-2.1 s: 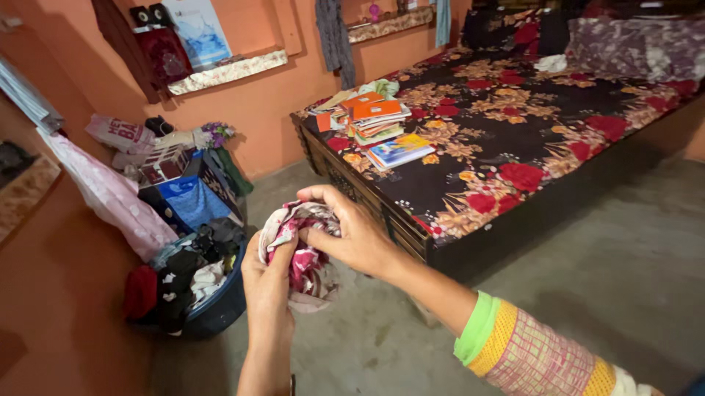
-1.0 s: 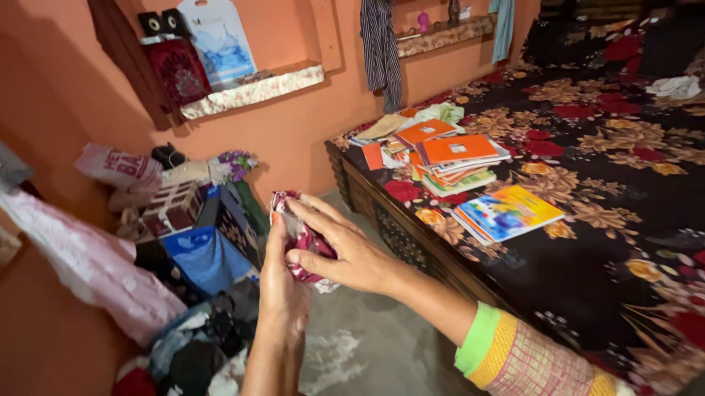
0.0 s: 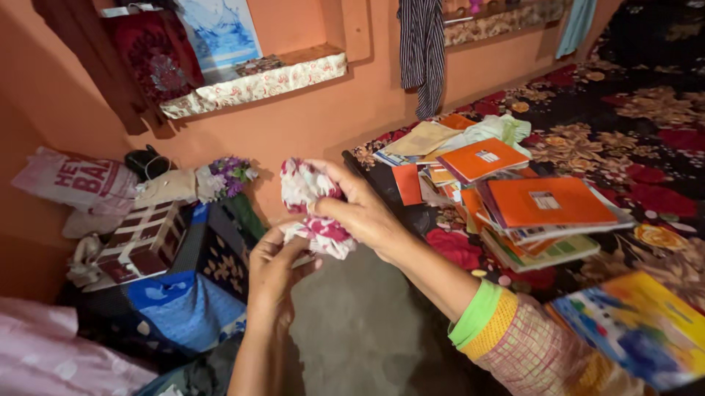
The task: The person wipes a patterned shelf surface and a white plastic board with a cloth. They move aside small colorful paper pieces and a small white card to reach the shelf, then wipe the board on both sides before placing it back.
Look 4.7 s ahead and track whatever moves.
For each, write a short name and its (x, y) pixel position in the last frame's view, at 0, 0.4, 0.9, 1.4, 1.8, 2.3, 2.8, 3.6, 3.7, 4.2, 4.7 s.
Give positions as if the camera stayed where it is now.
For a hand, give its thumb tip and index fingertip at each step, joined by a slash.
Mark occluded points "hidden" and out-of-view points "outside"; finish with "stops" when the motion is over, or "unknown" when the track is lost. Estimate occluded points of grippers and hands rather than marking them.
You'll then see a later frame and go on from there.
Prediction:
maroon and white cloth: (314, 209) (295, 160) (308, 103) (312, 65) (317, 61) (319, 42) (317, 26) (327, 58) (329, 57) (315, 49) (316, 58)
left hand: (304, 239)/(308, 227) (281, 161)/(291, 152) (282, 115)/(284, 111) (283, 79)/(286, 79) (293, 70)/(297, 69) (300, 48)/(302, 48) (302, 47)/(303, 47) (310, 63)/(303, 60) (312, 61)/(304, 58) (309, 57)/(303, 54) (308, 65)/(298, 63)
right hand: (316, 209)/(301, 167) (287, 164)/(285, 127) (309, 107)/(299, 79) (309, 66)/(310, 49) (315, 64)/(313, 50) (319, 45)/(316, 33) (316, 28)/(316, 18) (324, 60)/(319, 55) (328, 59)/(322, 52) (315, 58)/(310, 53) (307, 64)/(302, 61)

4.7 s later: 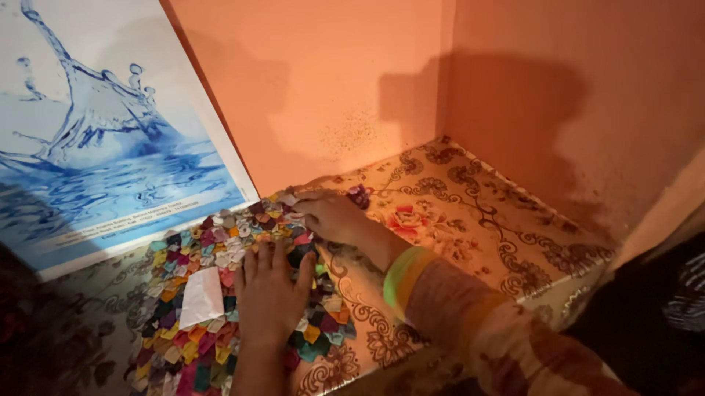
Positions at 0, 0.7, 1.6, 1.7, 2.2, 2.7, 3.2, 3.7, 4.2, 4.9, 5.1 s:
maroon and white cloth: (328, 201) (324, 204) (372, 177) (386, 168) (342, 193) (405, 158) (418, 148) (440, 137) (499, 168) (505, 156) (531, 165)
left hand: (309, 258)/(277, 238) (306, 252)/(281, 222) (315, 246)/(292, 224) (313, 248)/(290, 227) (331, 234)/(322, 205) (364, 211)/(345, 190) (373, 206)/(353, 187) (365, 211)/(353, 199) (367, 210)/(351, 200) (412, 207)/(397, 200) (420, 205)/(405, 195)
right hand: (304, 224)/(290, 209) (310, 219)/(298, 207) (366, 188)/(361, 172) (381, 181)/(377, 164) (340, 214)/(327, 198) (398, 174)/(397, 163) (406, 174)/(400, 162) (430, 158)/(435, 139) (487, 199)/(497, 188) (492, 176)/(494, 157) (539, 187)/(541, 167)

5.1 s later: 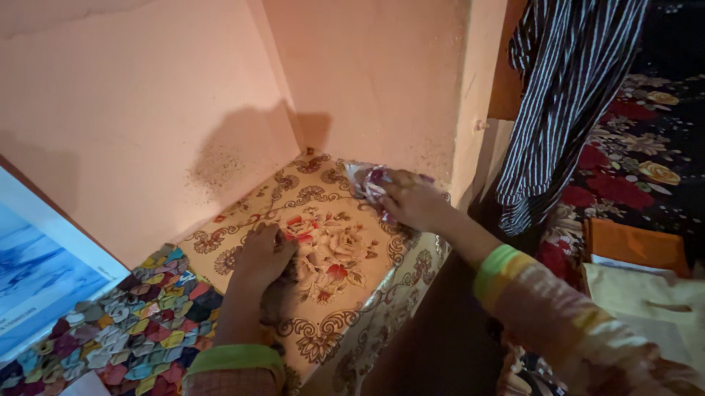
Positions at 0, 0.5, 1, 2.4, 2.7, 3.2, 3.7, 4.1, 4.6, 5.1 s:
maroon and white cloth: (372, 184) (385, 220) (339, 231) (282, 228) (297, 186) (246, 219) (271, 301) (270, 320) (285, 304) (289, 327)
small white card: (85, 386) (85, 386) (85, 386) (85, 386) (85, 386) (85, 386) (85, 386) (85, 386) outside outside
left hand: (295, 245)/(279, 240) (301, 240)/(284, 232) (297, 241)/(281, 235) (249, 234)/(240, 231) (251, 240)/(234, 232) (244, 236)/(222, 229) (240, 255)/(224, 242) (146, 371)/(115, 360) (150, 371)/(91, 389) outside
right hand: (382, 200)/(381, 183) (402, 214)/(392, 204) (351, 240)/(348, 218) (271, 258)/(252, 233) (295, 204)/(295, 187) (236, 251)/(229, 234) (270, 355)/(255, 326) (285, 348)/(268, 315) (293, 312)/(289, 283) (300, 334)/(295, 298)

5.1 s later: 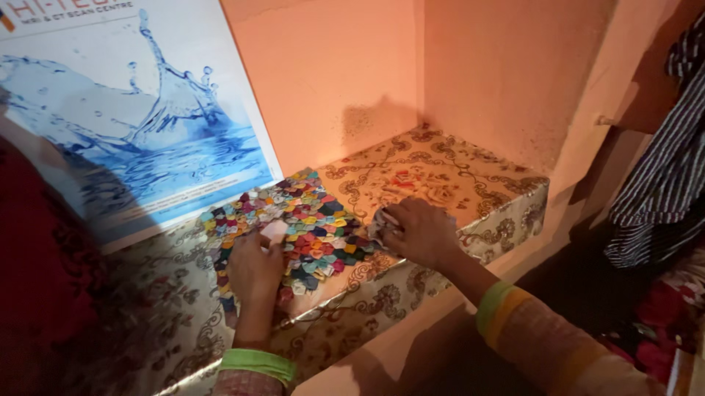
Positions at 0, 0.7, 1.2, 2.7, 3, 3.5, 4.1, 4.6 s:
maroon and white cloth: (383, 228) (353, 318) outside hidden hidden hidden hidden hidden
small white card: (272, 232) (201, 341) outside hidden hidden hidden hidden hidden
left hand: (274, 244)/(265, 245) outside/(178, 380) outside unknown
right hand: (390, 233)/(391, 211) (354, 321)/(352, 299) outside unknown

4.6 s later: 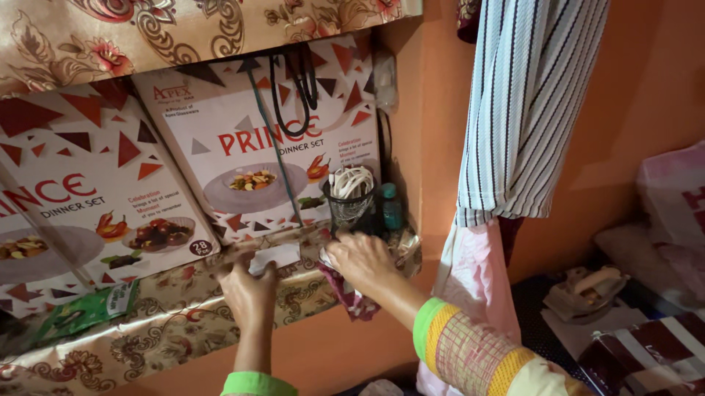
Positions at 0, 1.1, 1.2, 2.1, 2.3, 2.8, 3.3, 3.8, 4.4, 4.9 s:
maroon and white cloth: (348, 282) (454, 296) (514, 298) outside hidden hidden hidden hidden outside hidden
small white card: (275, 257) (295, 265) (295, 265) hidden hidden hidden hidden hidden hidden hidden
left hand: (271, 267)/(252, 256) (428, 284)/(417, 267) (495, 293)/(492, 279) outside unknown
right hand: (330, 255)/(337, 254) (457, 278)/(451, 250) (524, 292)/(518, 257) unknown

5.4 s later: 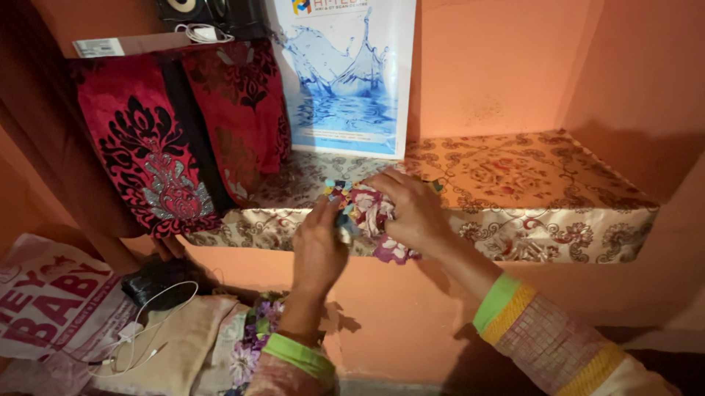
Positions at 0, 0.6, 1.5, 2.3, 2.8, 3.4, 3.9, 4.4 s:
maroon and white cloth: (380, 222) (328, 263) (258, 328) (224, 349) (185, 367) (279, 277) (408, 187) (470, 151)
multicolored patchwork mat with yellow back: (352, 204) (317, 353) (237, 386) outside (45, 388) outside hidden hidden
left hand: (333, 221)/(340, 192) (275, 279)/(278, 267) (190, 366)/(206, 346) (163, 384)/(158, 374) outside (269, 271)/(268, 260) (388, 187)/(387, 181) (437, 151)/(436, 149)
right hand: (397, 212)/(370, 182) (336, 255)/(304, 234) (261, 308)/(233, 311) (232, 328)/(201, 332) (192, 343)/(156, 341) (281, 273)/(255, 229) (414, 185)/(399, 163) (481, 152)/(467, 129)

